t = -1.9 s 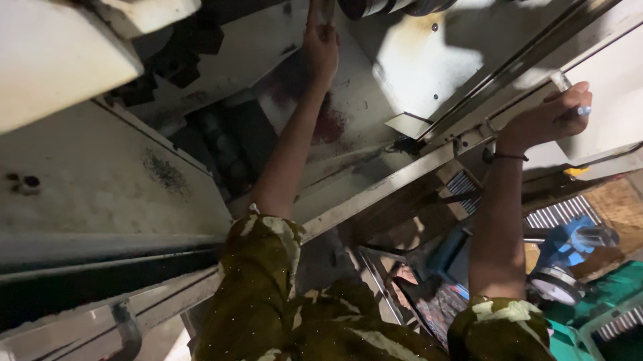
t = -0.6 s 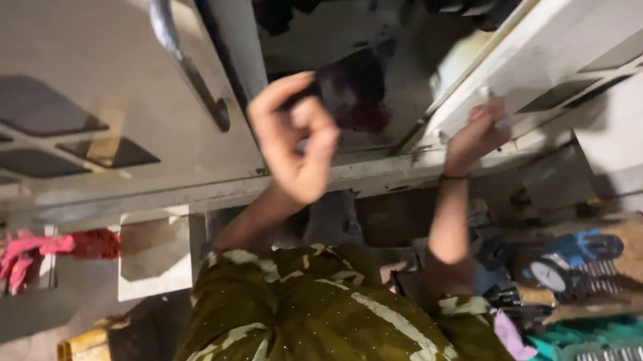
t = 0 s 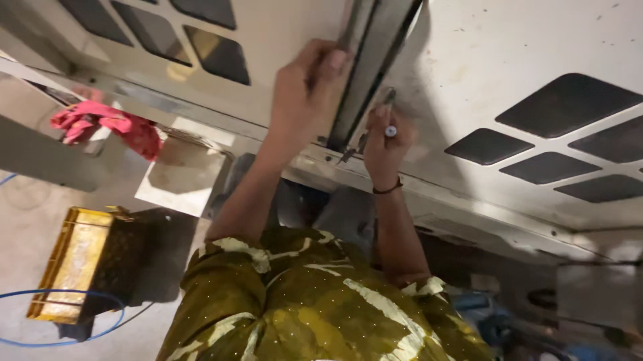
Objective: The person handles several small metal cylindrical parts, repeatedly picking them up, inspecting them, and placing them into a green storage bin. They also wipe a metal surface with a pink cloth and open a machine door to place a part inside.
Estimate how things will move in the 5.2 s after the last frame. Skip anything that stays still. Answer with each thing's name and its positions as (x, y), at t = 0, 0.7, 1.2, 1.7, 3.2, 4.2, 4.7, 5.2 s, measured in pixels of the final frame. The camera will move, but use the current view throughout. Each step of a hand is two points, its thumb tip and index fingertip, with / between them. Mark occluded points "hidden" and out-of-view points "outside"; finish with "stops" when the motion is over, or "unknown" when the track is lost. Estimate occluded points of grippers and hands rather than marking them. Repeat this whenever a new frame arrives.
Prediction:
sliding machine door with long steel handle: (236, 65) (240, 38) (243, 39) (298, 21) stops
sliding machine door with short handle: (522, 105) (484, 84) (466, 76) (567, 66) stops
metal rod with shiny machined ends: (390, 133) (372, 129) (345, 123) (205, 138) (232, 163) (472, 186) (483, 185) (526, 208)
metal rod with shiny machined ends: hidden hidden hidden hidden (159, 179) (440, 183) (464, 168) (510, 185)
left hand: (340, 54)/(341, 52) (345, 63)/(349, 53) (338, 59)/(345, 45) (124, 91)/(119, 82) (116, 134)/(137, 125) (442, 163)/(455, 138) (433, 165)/(447, 146) (491, 179)/(509, 160)
right hand: (384, 109)/(379, 131) (372, 106)/(359, 104) (343, 102)/(346, 98) (191, 116)/(176, 104) (210, 158)/(202, 145) (449, 167)/(435, 174) (491, 163)/(469, 179) (521, 188)/(498, 183)

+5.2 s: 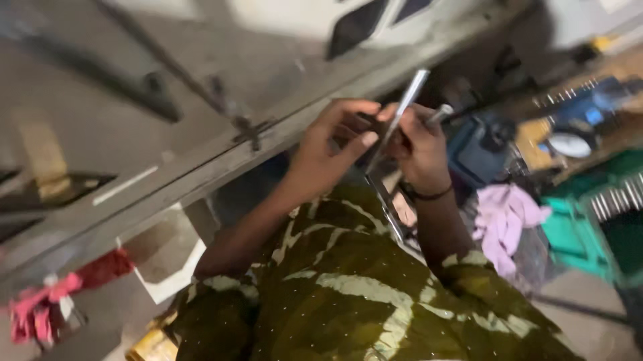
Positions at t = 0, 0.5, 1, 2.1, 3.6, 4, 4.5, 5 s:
metal rod with shiny machined ends: (427, 124) (445, 134) (409, 111) (398, 110) (399, 133) (403, 136) stops
metal rod with shiny machined ends: (396, 120) (398, 124) (360, 91) (357, 82) (358, 107) stops
left hand: (374, 136)/(375, 105) (389, 149)/(392, 95) (349, 126)/(335, 56) (347, 110)/(321, 46) (343, 100)/(327, 34) (340, 103)/(327, 41) stops
right hand: (409, 111)/(388, 117) (424, 117)/(390, 114) (377, 100)/(355, 78) (372, 84)/(344, 63) (372, 110)/(369, 87) (374, 113)/(371, 89) stops

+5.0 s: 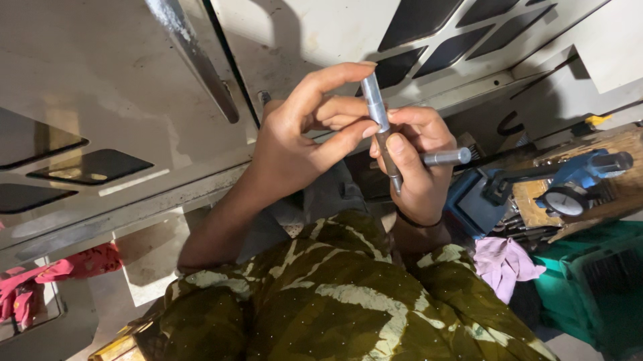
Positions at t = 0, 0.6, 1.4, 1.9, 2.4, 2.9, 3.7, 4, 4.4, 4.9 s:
metal rod with shiny machined ends: (421, 159) (414, 160) (418, 158) (418, 162) (412, 164) (416, 162) (403, 171) stops
metal rod with shiny machined ends: (383, 133) (377, 131) (381, 130) (382, 133) (378, 131) (378, 138) (364, 145) stops
left hand: (367, 126)/(359, 74) (366, 126)/(357, 80) (368, 133)/(361, 117) (360, 143)/(364, 117) (366, 149)/(365, 126) (362, 136)/(354, 112) (357, 147)/(344, 97) (357, 147)/(345, 97) (354, 145)/(345, 92) (335, 131)/(345, 86)
right hand: (396, 139)/(394, 115) (387, 139)/(392, 119) (393, 139)/(394, 119) (391, 141)/(395, 125) (385, 141)/(392, 126) (391, 142)/(391, 127) (366, 156)/(378, 138) stops

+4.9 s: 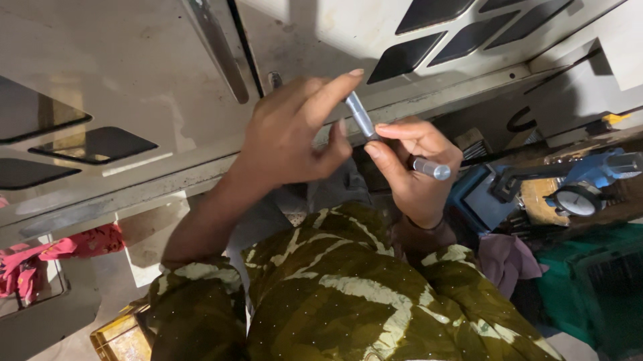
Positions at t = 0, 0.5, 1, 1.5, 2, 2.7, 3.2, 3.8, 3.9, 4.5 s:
metal rod with shiny machined ends: (413, 162) (413, 166) (414, 163) (410, 164) (408, 175) (404, 177) (413, 169) (413, 164) (413, 163) (422, 160)
metal rod with shiny machined ends: (372, 135) (373, 133) (375, 136) (373, 140) (368, 142) (371, 140) (373, 142) (379, 122) (379, 122) (383, 118)
left hand: (344, 118)/(358, 70) (359, 135)/(353, 76) (354, 134)/(347, 79) (358, 143)/(351, 97) (357, 141)/(352, 108) (367, 147)/(359, 107) (366, 152)/(366, 118) (372, 130)/(373, 105) (372, 130)/(374, 112) (350, 114)/(355, 114)
right hand: (372, 146)/(387, 128) (371, 143)/(402, 129) (377, 145)/(407, 129) (373, 150)/(402, 134) (357, 150)/(392, 141) (356, 146)/(391, 144) (359, 144)/(396, 129) (377, 149)/(384, 138) (378, 150)/(383, 139) (392, 145)/(386, 140)

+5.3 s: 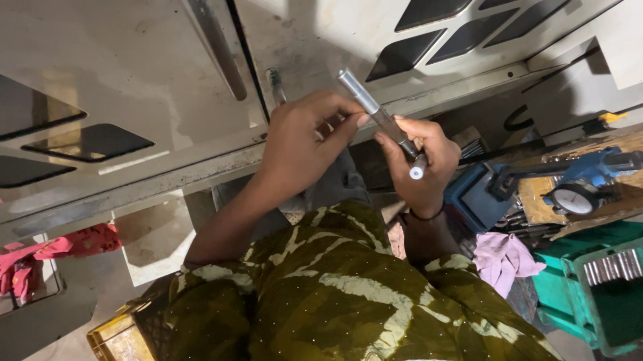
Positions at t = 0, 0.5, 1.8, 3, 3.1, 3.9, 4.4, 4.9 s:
metal rod with shiny machined ends: (420, 164) (425, 160) (421, 169) (412, 177) (411, 174) (417, 172) (424, 170) (427, 167)
metal rod with shiny machined ends: (381, 117) (388, 116) (383, 123) (374, 129) (374, 129) (382, 123) (384, 122) (388, 121)
left hand: (361, 120)/(361, 114) (358, 118)/(353, 115) (362, 118)/(356, 65) (359, 122)/(339, 90) (360, 123)/(339, 94) (357, 120)/(346, 64) (367, 123)/(348, 57) (372, 122)/(353, 63)
right hand: (378, 132)/(401, 119) (387, 134)/(401, 122) (381, 141)/(398, 125) (381, 136)/(403, 132) (377, 143)/(399, 130) (387, 138)/(397, 125) (396, 139)/(393, 126) (399, 137)/(394, 125)

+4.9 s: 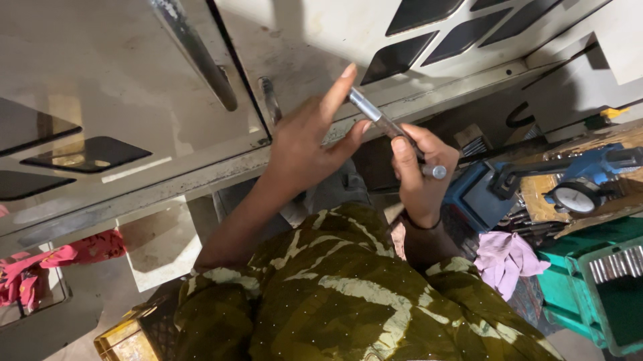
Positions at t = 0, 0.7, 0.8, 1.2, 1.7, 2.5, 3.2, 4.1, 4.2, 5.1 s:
metal rod with shiny machined ends: (427, 169) (428, 171) (428, 171) (436, 168) (435, 168) (424, 175) (420, 185) (426, 165) (424, 162) (422, 174)
metal rod with shiny machined ends: (386, 124) (387, 126) (387, 126) (390, 125) (388, 124) (385, 129) (387, 138) (383, 137) (383, 137) (378, 133)
left hand: (370, 126)/(349, 69) (369, 121)/(353, 76) (372, 121)/(355, 75) (372, 126)/(356, 77) (371, 127)/(356, 78) (365, 129)/(342, 98) (363, 133)/(346, 100) (367, 132)/(373, 98) (365, 130)/(377, 103) (365, 129)/(356, 69)
right hand: (398, 140)/(393, 129) (400, 141)/(395, 130) (401, 140)/(395, 130) (407, 140)/(400, 130) (405, 141)/(398, 130) (386, 144)/(405, 125) (390, 147)/(407, 135) (408, 142)/(380, 156) (408, 140)/(378, 157) (391, 155)/(379, 148)

